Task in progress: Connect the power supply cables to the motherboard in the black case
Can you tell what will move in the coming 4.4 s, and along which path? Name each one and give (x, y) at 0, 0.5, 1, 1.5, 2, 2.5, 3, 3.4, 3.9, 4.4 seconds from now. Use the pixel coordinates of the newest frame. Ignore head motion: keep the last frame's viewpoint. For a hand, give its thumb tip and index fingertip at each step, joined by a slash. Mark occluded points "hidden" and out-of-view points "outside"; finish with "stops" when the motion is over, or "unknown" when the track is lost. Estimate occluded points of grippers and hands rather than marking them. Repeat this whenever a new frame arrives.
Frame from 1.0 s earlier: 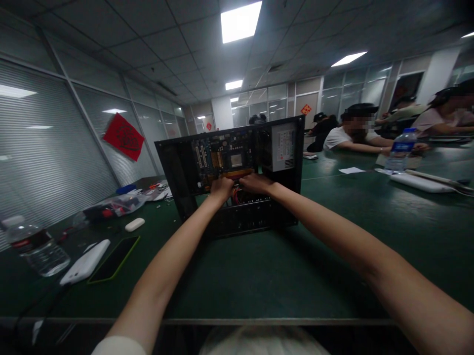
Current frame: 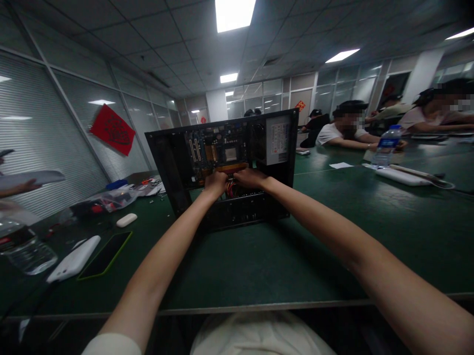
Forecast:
left hand: (231, 182)/(228, 183) (228, 182)/(229, 184) (229, 180)/(229, 183) (229, 180)/(228, 183) (229, 180)/(228, 183) (229, 180)/(228, 183) (229, 181)/(229, 183) (232, 183)/(235, 179) (234, 185)/(236, 173) (233, 188)/(237, 173)
right hand: (236, 182)/(235, 180) (235, 180)/(236, 179) (236, 179)/(235, 179) (235, 181)/(235, 177) (242, 180)/(240, 180) (243, 179)/(240, 182) (243, 179)/(241, 181) (240, 177)/(238, 179) (238, 179)/(241, 183) (238, 180)/(244, 185)

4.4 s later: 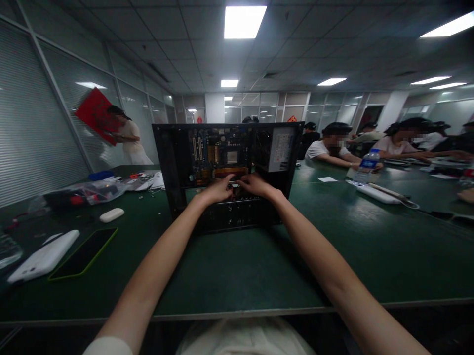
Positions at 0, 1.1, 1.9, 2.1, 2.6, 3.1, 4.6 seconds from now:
multicolored power supply cable bundle: (236, 189) (234, 192) (241, 181) (238, 187) (240, 202) (247, 187) (249, 183)
left hand: (232, 191)/(236, 176) (235, 184)/(239, 178) (229, 198)/(230, 191) (230, 198)/(236, 189) (226, 213)/(243, 198) (239, 191)/(253, 167) (237, 182)/(249, 157)
right hand: (237, 183)/(241, 189) (239, 202)/(242, 201) (243, 164)/(249, 184) (246, 189)/(251, 195) (241, 207)/(246, 208) (242, 184)/(238, 181) (243, 174)/(234, 158)

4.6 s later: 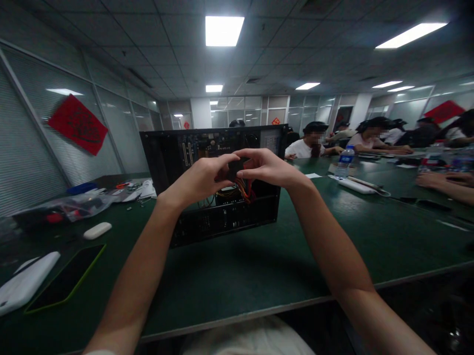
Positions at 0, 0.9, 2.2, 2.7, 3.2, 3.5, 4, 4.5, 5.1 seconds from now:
multicolored power supply cable bundle: (243, 185) (235, 179) (225, 194) (223, 192) (223, 193) (222, 193) (222, 193) (222, 193) (226, 194)
left hand: (230, 185)/(240, 160) (221, 178)/(228, 160) (220, 189)/(220, 190) stops
right hand: (236, 177)/(226, 162) (237, 169)/(225, 158) (231, 190)/(229, 188) (229, 185)/(226, 187) (227, 189)/(224, 186) (228, 188)/(225, 187) (227, 188)/(224, 186) (227, 188)/(225, 185) (233, 185)/(231, 187)

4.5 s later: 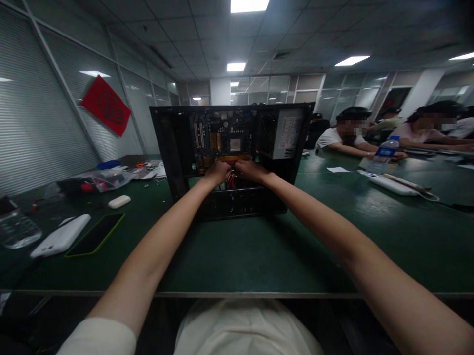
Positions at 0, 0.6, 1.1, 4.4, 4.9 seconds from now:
black computer case: (231, 162) (231, 162) (231, 162) (332, 165) (281, 159)
multicolored power supply cable bundle: (231, 178) (235, 180) (234, 178) hidden (250, 181)
left hand: (231, 172)/(231, 175) (229, 173)/(231, 176) (229, 170)/(230, 173) (344, 229)/(347, 221) (284, 212)/(288, 200)

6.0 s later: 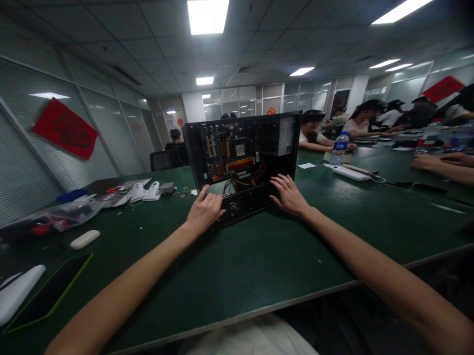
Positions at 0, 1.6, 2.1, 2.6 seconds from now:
black computer case: (241, 168) (214, 178) stops
left hand: (222, 207)/(218, 201) (187, 220)/(183, 209) stops

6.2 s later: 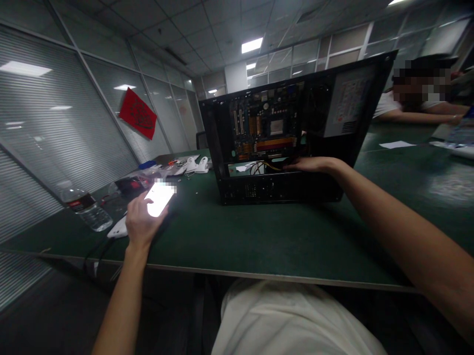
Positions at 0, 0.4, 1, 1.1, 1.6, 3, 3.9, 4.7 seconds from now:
multicolored power supply cable bundle: (285, 165) (284, 165) (282, 165) (282, 165) (281, 165) (275, 158) (298, 152) (290, 152)
smartphone with green-edged case: (159, 198) (166, 197) (167, 198) (168, 199) (168, 200) (154, 209) stops
left hand: (165, 206)/(154, 202) (171, 206)/(160, 205) (173, 206)/(163, 204) (173, 206)/(164, 203) (173, 207)/(164, 196) (160, 207)/(155, 206) (290, 165)/(289, 163) (278, 153)/(283, 138)

